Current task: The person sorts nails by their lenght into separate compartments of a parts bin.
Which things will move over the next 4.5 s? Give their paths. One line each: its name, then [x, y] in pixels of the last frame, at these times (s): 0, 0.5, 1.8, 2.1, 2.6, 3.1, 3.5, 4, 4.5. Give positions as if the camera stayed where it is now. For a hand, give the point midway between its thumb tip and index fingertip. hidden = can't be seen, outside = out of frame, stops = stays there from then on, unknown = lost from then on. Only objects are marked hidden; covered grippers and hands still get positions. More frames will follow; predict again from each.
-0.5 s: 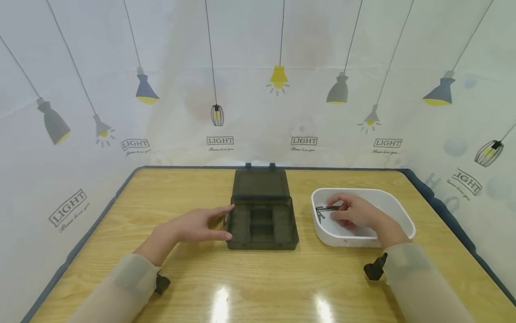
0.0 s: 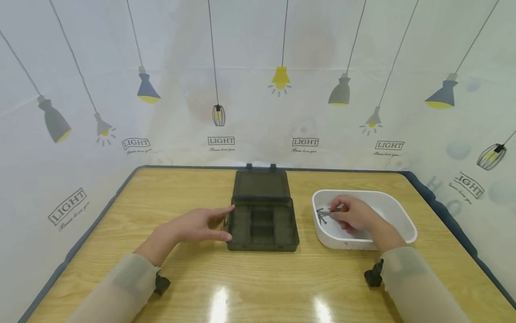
long dark nail: [332, 212] [330, 210] [268, 198] [256, 205] [246, 217] [243, 223] [240, 230] stops
right hand: [327, 211] [330, 207] [269, 199] [259, 201] [248, 211] [249, 214] [286, 205] [335, 209] [336, 211]

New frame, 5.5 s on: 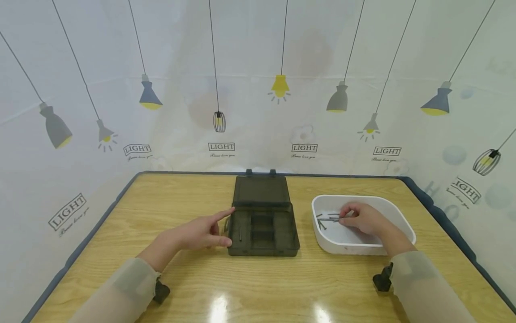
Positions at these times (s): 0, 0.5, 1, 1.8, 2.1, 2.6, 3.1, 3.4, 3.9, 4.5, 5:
long dark nail: [339, 218] [339, 218] [340, 215] [311, 200] [289, 204] [259, 211] [248, 218] [244, 222] [245, 230] stops
right hand: [336, 217] [337, 218] [339, 216] [308, 202] [289, 203] [260, 206] [249, 213] [247, 217] [254, 217] [318, 207] [340, 218]

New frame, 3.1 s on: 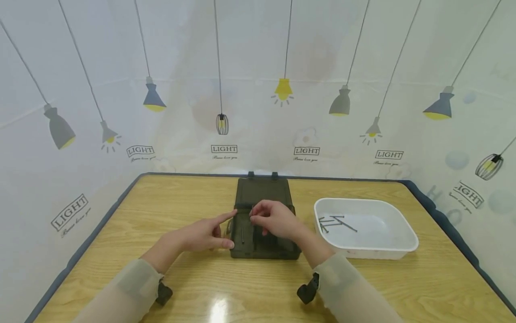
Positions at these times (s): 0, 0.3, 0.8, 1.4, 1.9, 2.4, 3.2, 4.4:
long dark nail: [250, 220] [247, 224] [247, 233] stops
long dark nail: hidden hidden hidden hidden hidden [342, 222] [342, 221] [327, 205]
right hand: [251, 215] [249, 219] [256, 219] [321, 209] [343, 221] [344, 225] [344, 224] [322, 205]

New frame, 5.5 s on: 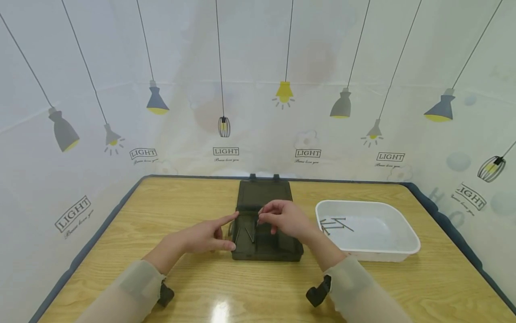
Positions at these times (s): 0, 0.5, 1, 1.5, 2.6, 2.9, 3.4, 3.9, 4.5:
long dark nail: [258, 221] [250, 225] [246, 231] [238, 236] stops
long dark nail: hidden hidden hidden hidden [333, 227] [333, 227] [336, 228] [335, 230] [340, 218]
right hand: [260, 213] [251, 220] [250, 223] [268, 215] [339, 224] [337, 226] [338, 227] [339, 228] [341, 218]

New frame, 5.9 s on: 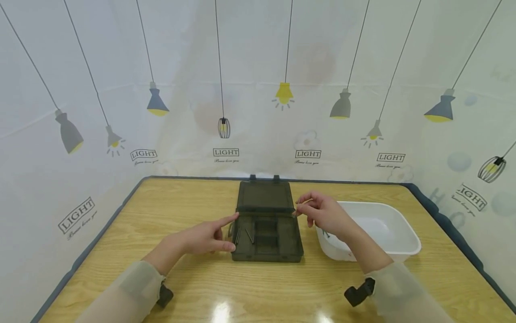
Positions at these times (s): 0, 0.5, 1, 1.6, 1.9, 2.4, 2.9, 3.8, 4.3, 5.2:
long dark nail: [300, 208] [271, 214] [257, 223] [254, 228] [243, 235] stops
long dark nail: [347, 227] [347, 227] [347, 227] [347, 227] [347, 227] [347, 227] [347, 227] [343, 224] [342, 225] [342, 215]
right hand: [296, 204] [268, 208] [256, 217] [254, 220] [254, 221] [285, 215] [338, 216] [340, 223] [342, 225] [338, 216]

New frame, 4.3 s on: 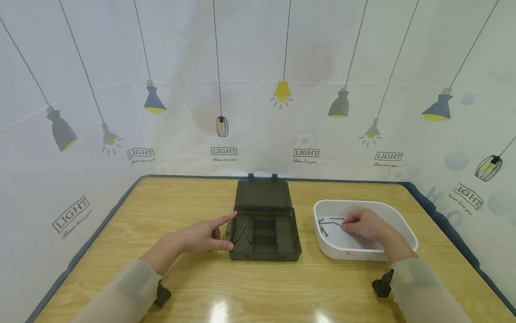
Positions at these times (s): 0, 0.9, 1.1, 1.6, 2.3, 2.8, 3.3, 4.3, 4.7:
long dark nail: [340, 224] [340, 214] [336, 212] [315, 212] [272, 213] [254, 219] [250, 227] [242, 236] [242, 236]
right hand: [340, 224] [336, 215] [332, 211] [311, 205] [273, 202] [255, 208] [251, 217] [303, 204] [329, 221]

